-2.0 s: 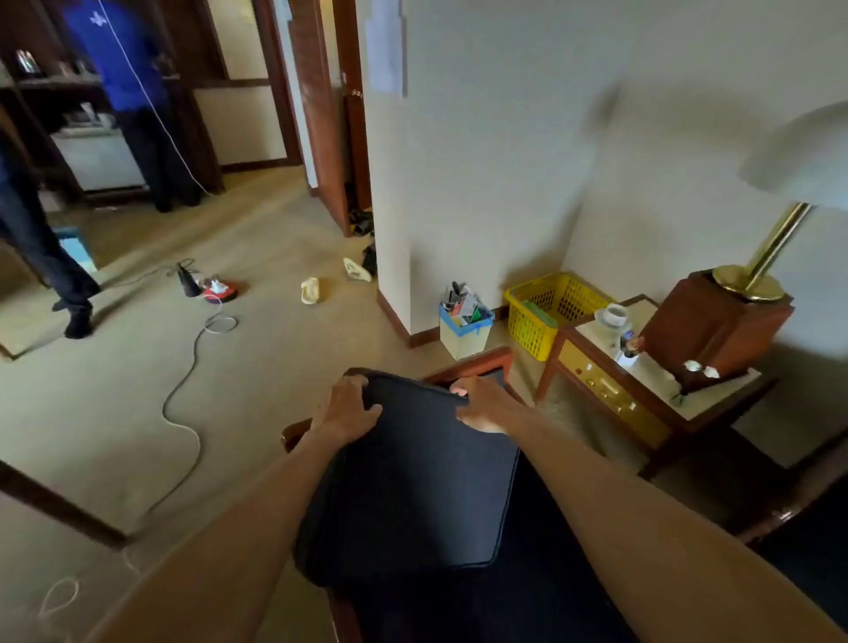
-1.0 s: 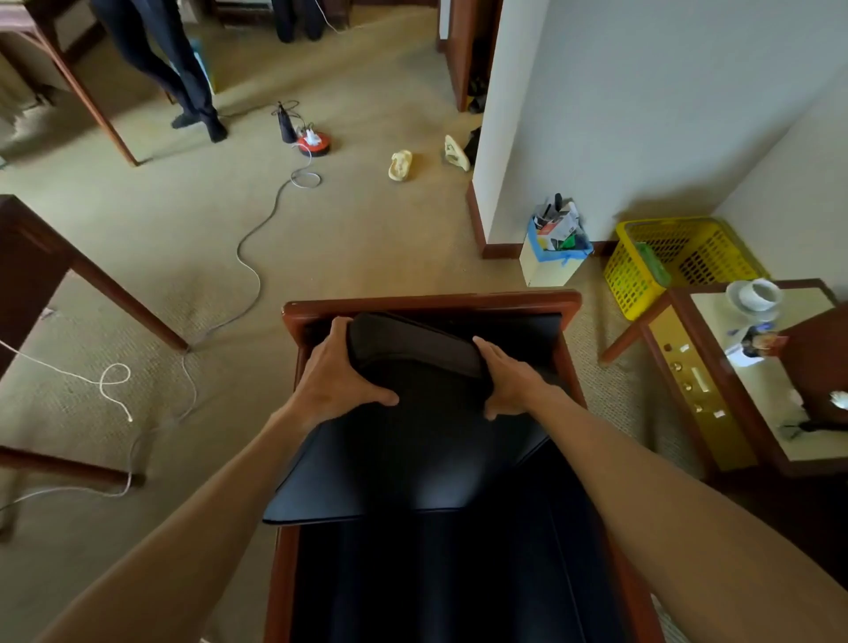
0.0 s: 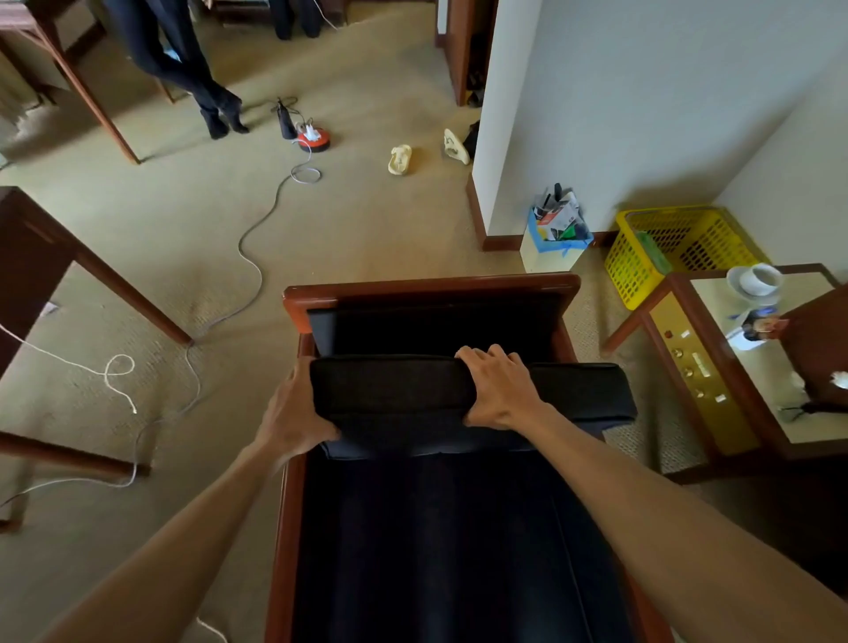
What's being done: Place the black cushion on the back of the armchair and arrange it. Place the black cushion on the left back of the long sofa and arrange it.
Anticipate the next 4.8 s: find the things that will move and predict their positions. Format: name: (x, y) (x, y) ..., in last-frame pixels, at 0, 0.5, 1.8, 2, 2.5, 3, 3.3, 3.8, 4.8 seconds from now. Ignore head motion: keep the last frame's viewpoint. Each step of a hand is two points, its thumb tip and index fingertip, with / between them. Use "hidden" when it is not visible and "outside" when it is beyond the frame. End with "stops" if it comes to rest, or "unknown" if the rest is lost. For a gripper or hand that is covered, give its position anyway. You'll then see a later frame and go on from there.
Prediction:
black back cushion: (457, 403) (447, 414) (441, 357) (439, 355) (444, 366) (444, 366) hidden hidden hidden
left hand: (339, 435)/(320, 368) (389, 447)/(389, 369) (385, 375)/(386, 300) (384, 372)/(387, 298) (447, 334)/(435, 296) outside unknown
right hand: (463, 419)/(458, 360) (507, 454)/(494, 371) (499, 358)/(496, 301) (497, 353)/(495, 297) (510, 322)/(519, 289) outside unknown

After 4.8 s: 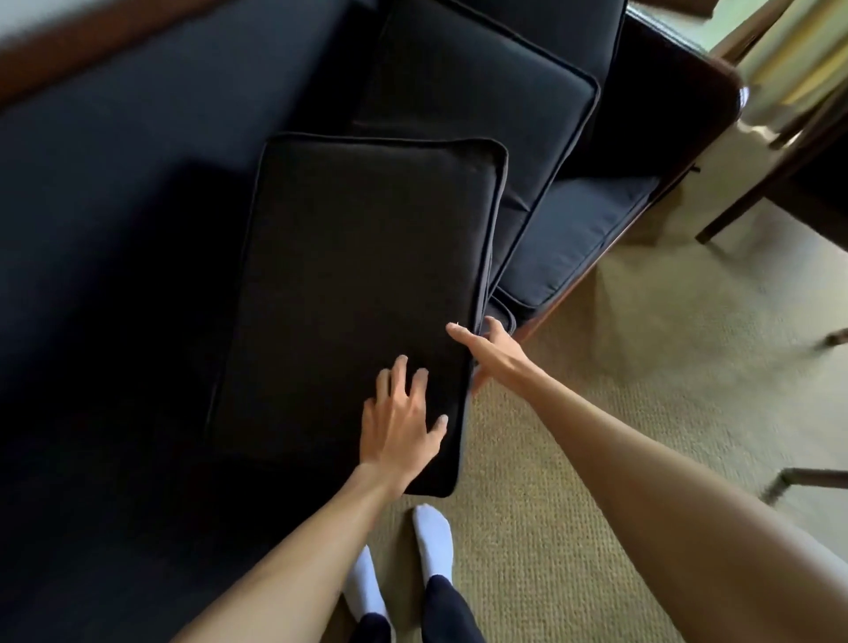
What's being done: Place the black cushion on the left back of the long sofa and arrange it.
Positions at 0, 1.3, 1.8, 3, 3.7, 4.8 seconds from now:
black back cushion: (358, 305) (206, 270) (202, 258) outside outside outside
left hand: (446, 414)/(421, 366) (246, 434)/(147, 296) (233, 405)/(124, 281) outside outside outside
right hand: (448, 323)/(485, 320) (341, 241)/(244, 155) (285, 223)/(204, 171) outside outside outside

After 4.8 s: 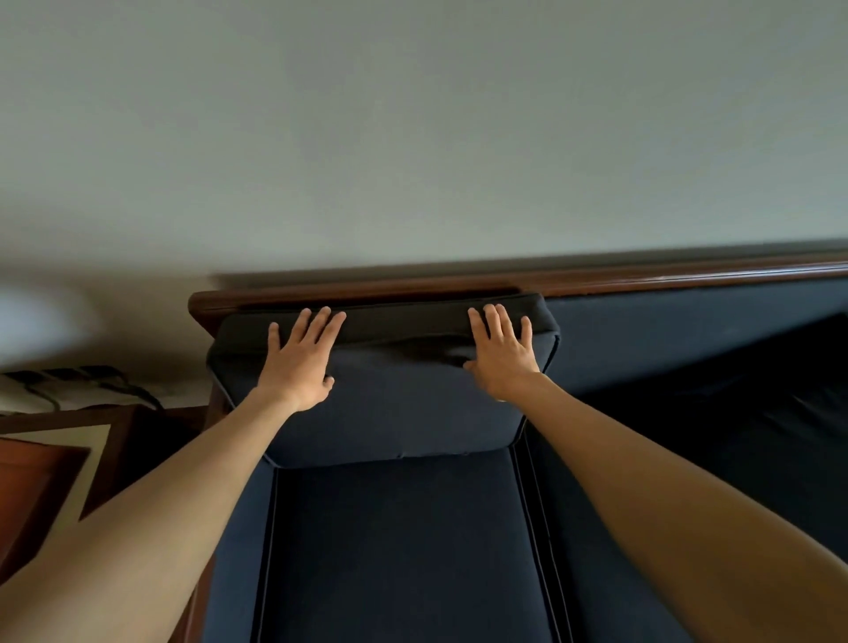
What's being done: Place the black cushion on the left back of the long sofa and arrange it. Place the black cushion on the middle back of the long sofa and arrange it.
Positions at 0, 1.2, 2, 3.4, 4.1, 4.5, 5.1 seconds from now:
black back cushion: (391, 381) (459, 382) stops
black back cushion: (775, 471) (775, 471) (699, 424) (709, 413) (625, 414) (622, 409) (602, 377)
left hand: (332, 375)/(337, 309) outside outside outside (768, 455)/(767, 371) (717, 433)/(732, 349) (667, 374)/(687, 308)
right hand: (468, 360)/(476, 305) outside outside outside outside/(839, 374) outside/(814, 353) (794, 375)/(766, 309)

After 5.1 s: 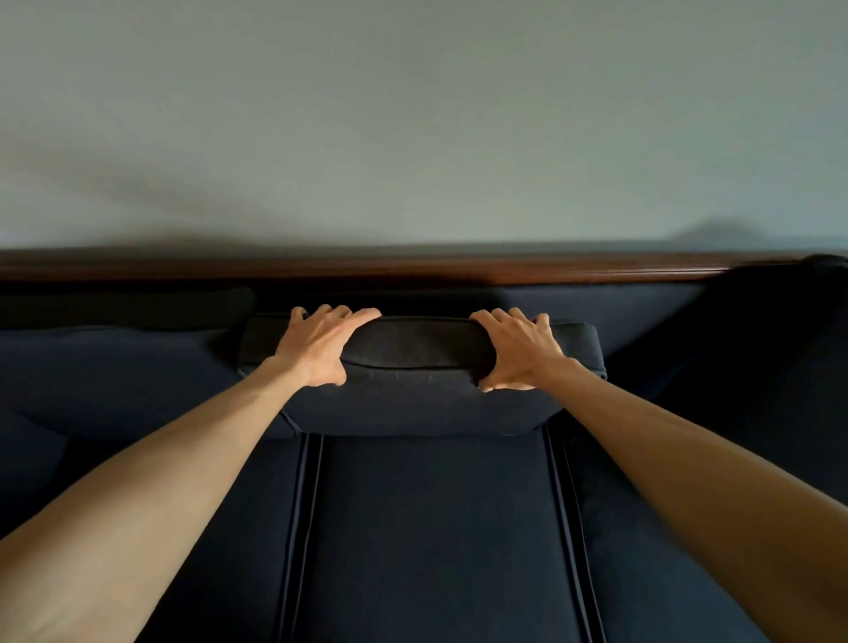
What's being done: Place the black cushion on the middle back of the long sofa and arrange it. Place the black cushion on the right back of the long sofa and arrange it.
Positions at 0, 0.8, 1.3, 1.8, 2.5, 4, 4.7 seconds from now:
black back cushion: (421, 374) (416, 360) (465, 361) stops
black back cushion: (768, 378) (768, 378) (768, 378) (768, 378) (834, 424) (791, 473) (793, 480)
left hand: (336, 377)/(374, 309) (342, 348)/(348, 288) (464, 288)/(458, 261) outside outside outside/(798, 397) (741, 545)/(666, 437)
right hand: (477, 387)/(473, 315) (474, 341)/(480, 283) (543, 319)/(541, 284) outside outside outside outside

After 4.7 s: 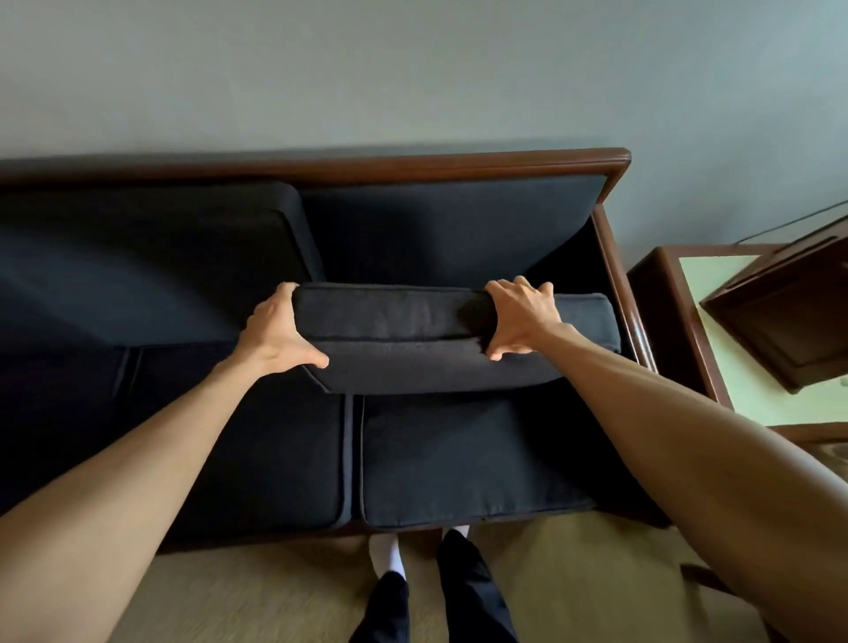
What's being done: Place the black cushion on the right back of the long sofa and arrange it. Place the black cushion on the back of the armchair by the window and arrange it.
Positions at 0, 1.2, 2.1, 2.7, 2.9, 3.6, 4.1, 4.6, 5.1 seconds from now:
black back cushion: (450, 338) (483, 258) (482, 246) (692, 300) (692, 300) hidden hidden hidden hidden
left hand: (329, 368)/(299, 295) (434, 269)/(445, 204) (436, 243)/(438, 189) (736, 111)/(689, 99) outside unknown
right hand: (492, 362)/(495, 309) (520, 263)/(510, 201) (524, 235)/(525, 188) (801, 147)/(777, 137) outside unknown

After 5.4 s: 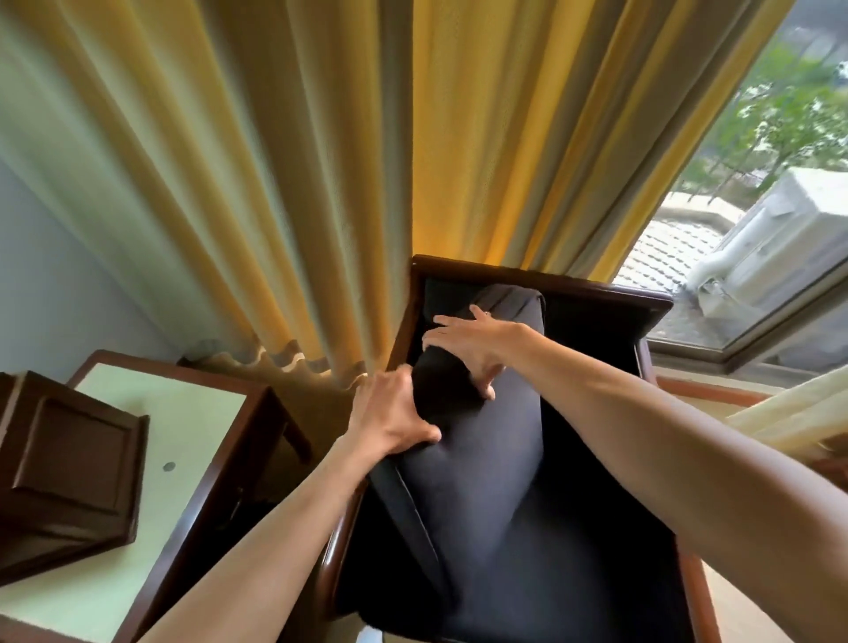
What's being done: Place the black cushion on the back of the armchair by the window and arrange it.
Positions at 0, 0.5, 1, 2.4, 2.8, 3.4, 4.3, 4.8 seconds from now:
black back cushion: (464, 437) (581, 424) (604, 420) (571, 406) (565, 385) (544, 381) (540, 346) (538, 332)
left hand: (443, 431)/(413, 383) (518, 450)/(459, 362) (556, 411)/(533, 355) (522, 426)/(527, 358) (529, 396)/(548, 342) (492, 402)/(520, 355) (473, 352)/(501, 298) (483, 344)/(501, 294)
right hand: (483, 404)/(426, 345) (593, 429)/(579, 342) (657, 422)/(655, 344) (637, 429)/(637, 369) (628, 416)/(635, 364) (593, 419)/(591, 361) (591, 384)/(602, 326) (588, 358)/(595, 312)

